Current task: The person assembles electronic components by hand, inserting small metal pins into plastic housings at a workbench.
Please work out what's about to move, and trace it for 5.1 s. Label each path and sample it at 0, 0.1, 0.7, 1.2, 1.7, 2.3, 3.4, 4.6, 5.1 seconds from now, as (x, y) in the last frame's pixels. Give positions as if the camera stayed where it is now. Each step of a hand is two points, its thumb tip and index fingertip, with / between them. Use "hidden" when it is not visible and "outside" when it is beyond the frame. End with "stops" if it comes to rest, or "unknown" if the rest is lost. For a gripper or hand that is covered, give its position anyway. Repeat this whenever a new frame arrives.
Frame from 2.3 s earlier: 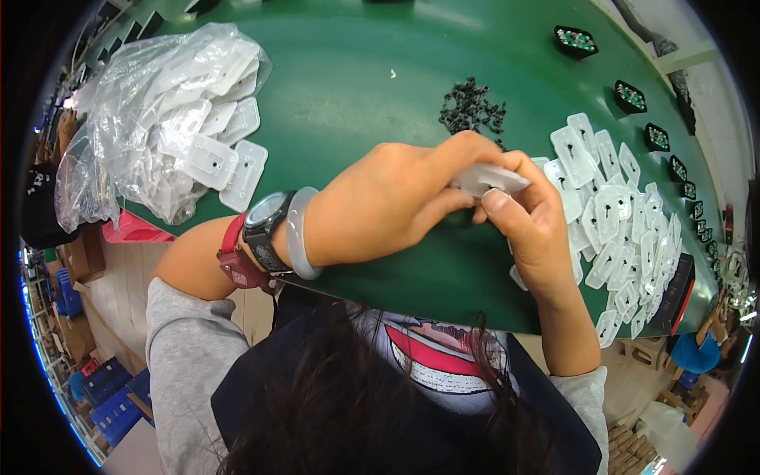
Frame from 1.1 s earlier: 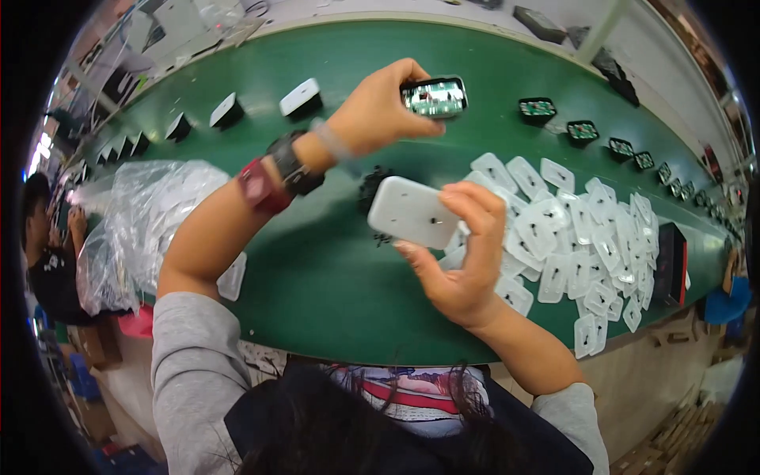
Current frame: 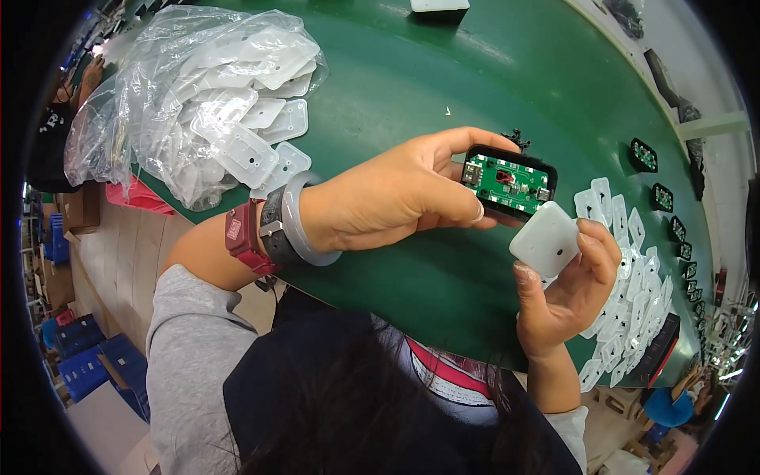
translucent white plastic cover: (546, 240) (543, 239) (513, 228) (514, 224) (504, 231) (503, 187) (531, 48) stops
black housing with circuit board: (508, 184) (509, 188) (492, 211) (487, 245) (490, 198) (506, 159) (528, 64) stops
translucent white plastic cover: (246, 156) (246, 156) (246, 156) (246, 156) (246, 156) (246, 156) hidden hidden (251, 129)
left hand: (475, 219)/(508, 160) (471, 219)/(508, 164) (487, 257)/(527, 199) (484, 226)/(517, 197) (486, 234)/(513, 201) (491, 190)/(509, 154) (510, 67)/(508, 46) (271, 180)/(299, 143) (237, 146)/(255, 109)
right hand: (513, 267)/(574, 234) (515, 266)/(575, 236) (501, 256)/(540, 223) (517, 259)/(549, 205) (523, 252)/(525, 205) (509, 236)/(539, 192) (508, 248)/(514, 227) (512, 232)/(510, 212) (529, 223)/(531, 207)

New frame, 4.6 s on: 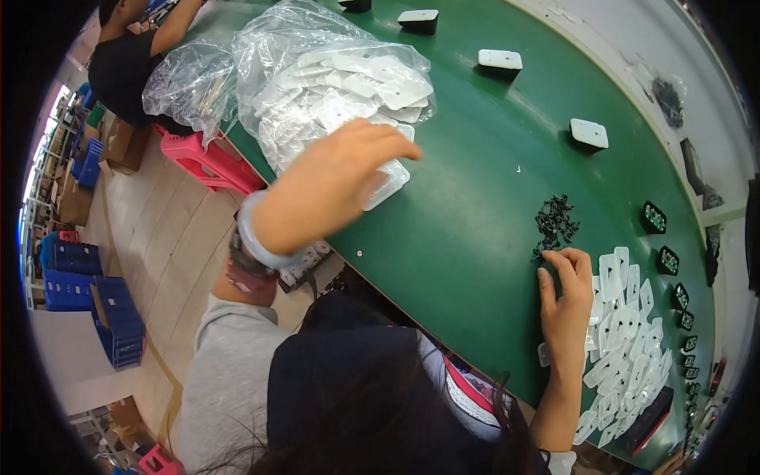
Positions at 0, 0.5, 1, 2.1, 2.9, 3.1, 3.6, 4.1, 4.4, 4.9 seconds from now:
translucent white plastic cover: hidden (373, 132) (546, 226) (544, 240) (550, 258) (547, 261) (542, 263) (541, 261) (542, 268) (540, 271)
small black pin: hidden hidden hidden hidden (562, 264) (555, 264) (545, 265) (548, 268) (547, 271) (542, 273)
left hand: (374, 179)/(411, 157) (348, 142)/(375, 119) (550, 233)/(549, 213) (542, 249)/(548, 251) (546, 261)/(553, 266) (541, 266)/(549, 269) (534, 266)/(539, 273) (537, 264)/(536, 268) (533, 267)/(537, 266) (529, 268)/(537, 265)
right hand: (545, 277)/(547, 259) (560, 270)/(564, 257) (553, 272)/(557, 260) (566, 270)/(570, 260) (557, 280)/(567, 271) (553, 281)/(560, 270) (550, 279)/(553, 269) (559, 277)/(570, 258) (546, 282)/(549, 268) (541, 285)/(542, 274)

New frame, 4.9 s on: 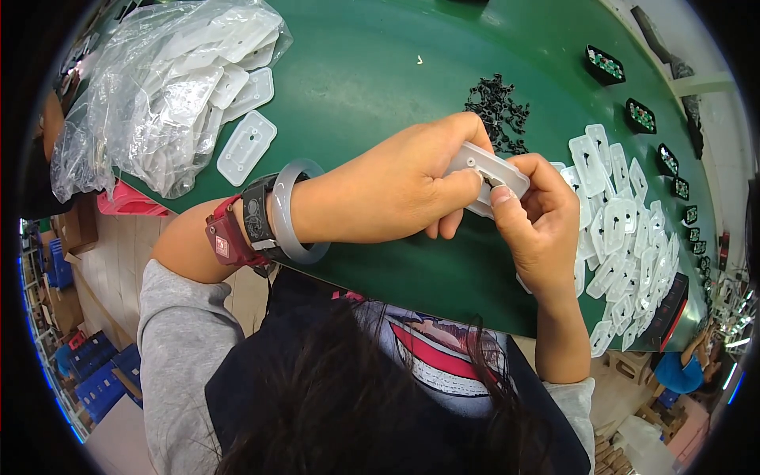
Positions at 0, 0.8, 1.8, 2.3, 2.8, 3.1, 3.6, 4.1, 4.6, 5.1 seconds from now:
translucent white plastic cover: (486, 182) (494, 186) (629, 165) (607, 162) (555, 191) (529, 184) (513, 187) (571, 193) (522, 183) (516, 183)
black housing with circuit board: (604, 65) (604, 65) (593, 54) (599, 37) (495, 39) (473, 62) (481, 99) (497, 123) (489, 157) (483, 160)
small black pin: (489, 183) hidden (623, 175) (606, 174) (564, 202) (543, 196) (529, 195) (585, 213) (540, 194) (529, 195)
left hand: (466, 183)/(479, 174) (461, 190)/(476, 180) (582, 52)/(588, 19) (586, 32)/(572, 25) (460, 33)/(469, 40) (444, 63)/(458, 68) (453, 91)/(463, 83) (476, 119)/(485, 90) (478, 164)/(510, 141) (482, 183)/(506, 158)
right hand: (492, 199)/(491, 184) (483, 197)/(492, 196) (587, 178)/(662, 165) (564, 186)/(654, 159) (516, 225)/(613, 157) (503, 228)/(591, 144) (495, 229)/(560, 144) (539, 225)/(637, 187) (505, 214)/(572, 154) (497, 213)/(544, 151)

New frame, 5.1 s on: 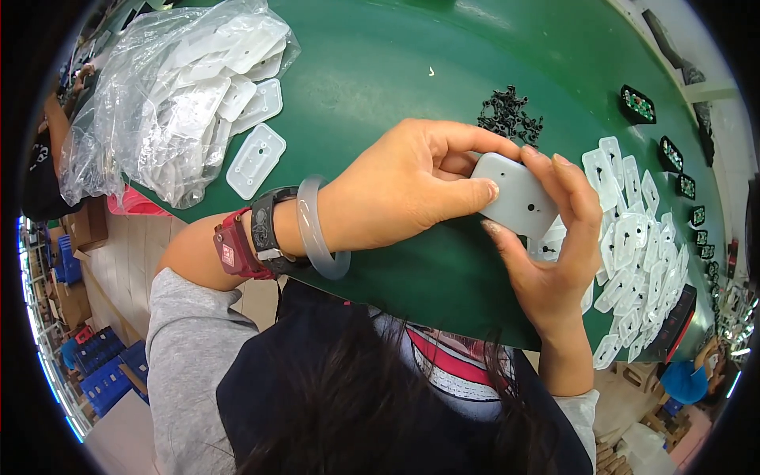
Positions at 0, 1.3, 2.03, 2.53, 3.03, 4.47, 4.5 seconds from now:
translucent white plastic cover: (515, 195) (562, 37) (544, 16) stops
black housing with circuit board: (481, 170) (566, 56) (543, 33) stops
translucent white plastic cover: (255, 160) (255, 160) (255, 160) (271, 155) (470, 151) (507, 174) (505, 173)
left hand: (481, 194)/(507, 167) (552, 31)/(550, 21) (508, 14)/outside (264, 177)/(257, 138) (447, 175)/(481, 134) (490, 185)/(516, 154) (486, 183)/(516, 152)
right hand: (498, 225)/(546, 160) (535, 199)/(577, 154) (513, 204)/(513, 191) (527, 191)/(529, 180) (521, 195)/(526, 186) (512, 208)/(518, 193) (511, 207)/(517, 193)

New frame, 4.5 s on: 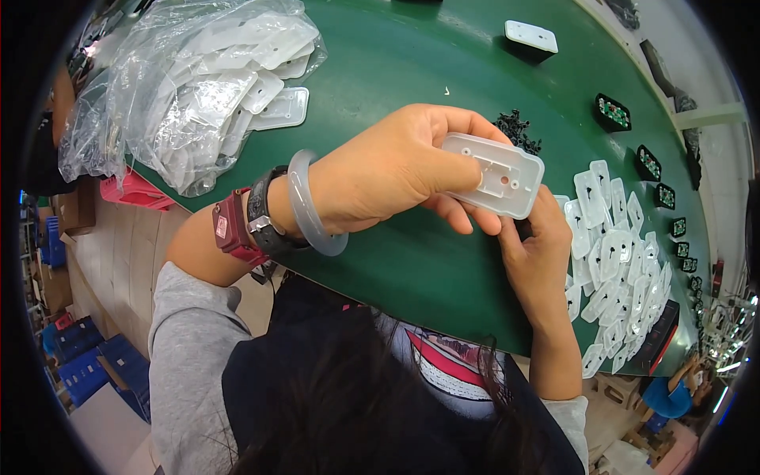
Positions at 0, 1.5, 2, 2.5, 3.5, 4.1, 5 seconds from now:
translucent white plastic cover: (493, 175) (506, 210) (514, 217) (513, 221) (525, 215) (524, 234) (522, 239)
small black pin: hidden (507, 209) (516, 219) (510, 222) (527, 210) hidden hidden
left hand: (475, 182)/(503, 158) (467, 226)/(519, 186) (471, 228)/(521, 191) (469, 230)/(521, 196) (482, 224)/(529, 177) (471, 235)/(524, 183) (472, 247)/(507, 215)
right hand: (497, 215)/(503, 201) (514, 220)/(517, 208) (522, 228)/(529, 220) (526, 228)/(525, 219) (548, 221)/(551, 197) (516, 237)/(515, 220) (511, 242)/(512, 212)

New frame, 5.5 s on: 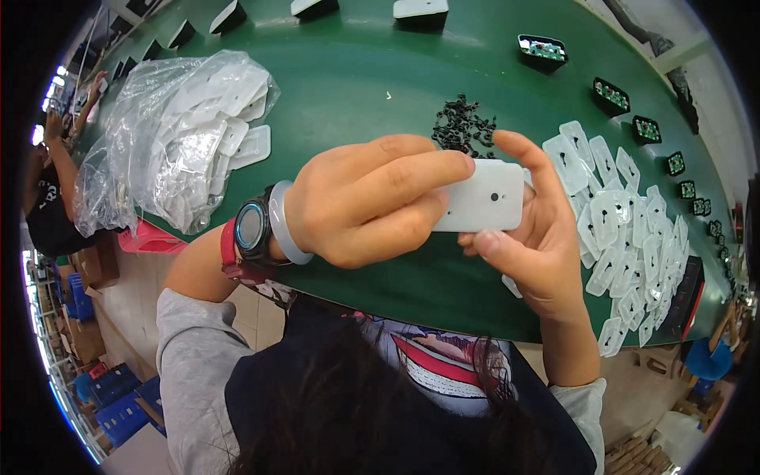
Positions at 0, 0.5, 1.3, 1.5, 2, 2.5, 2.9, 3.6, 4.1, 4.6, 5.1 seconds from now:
translucent white plastic cover: (477, 196) (518, 174) (488, 187) (494, 189) (531, 175) (520, 171) (509, 169) (472, 181) (465, 172) (467, 182) (466, 188)
black housing with circuit board: (541, 52) (535, 51) (464, 78) (418, 114) (458, 173) (464, 184) (458, 183) (439, 177) (451, 198) (463, 218) (465, 223)
small black pin: (494, 197) (536, 183) (505, 192) (512, 191) (524, 188) (536, 184) (525, 178) (490, 190) (479, 179) (482, 191) (478, 182)
left hand: (430, 197)/(420, 202) (528, 41)/(518, 8) (481, 130)/(477, 74) (427, 164)/(433, 92) (434, 216)/(468, 147) (443, 211)/(467, 160) (439, 198)/(459, 155) (440, 220)/(470, 151) (437, 171)/(458, 149) (441, 180)/(461, 151) (444, 205)/(466, 159)
right hand: (480, 242)/(487, 148) (510, 214)/(539, 131) (483, 217)/(501, 148) (502, 196)/(504, 156) (551, 174)/(545, 152) (531, 200)/(544, 150) (504, 215)/(528, 141) (477, 222)/(487, 153) (473, 218)/(488, 148) (482, 211)/(478, 163) (477, 203)/(474, 166)

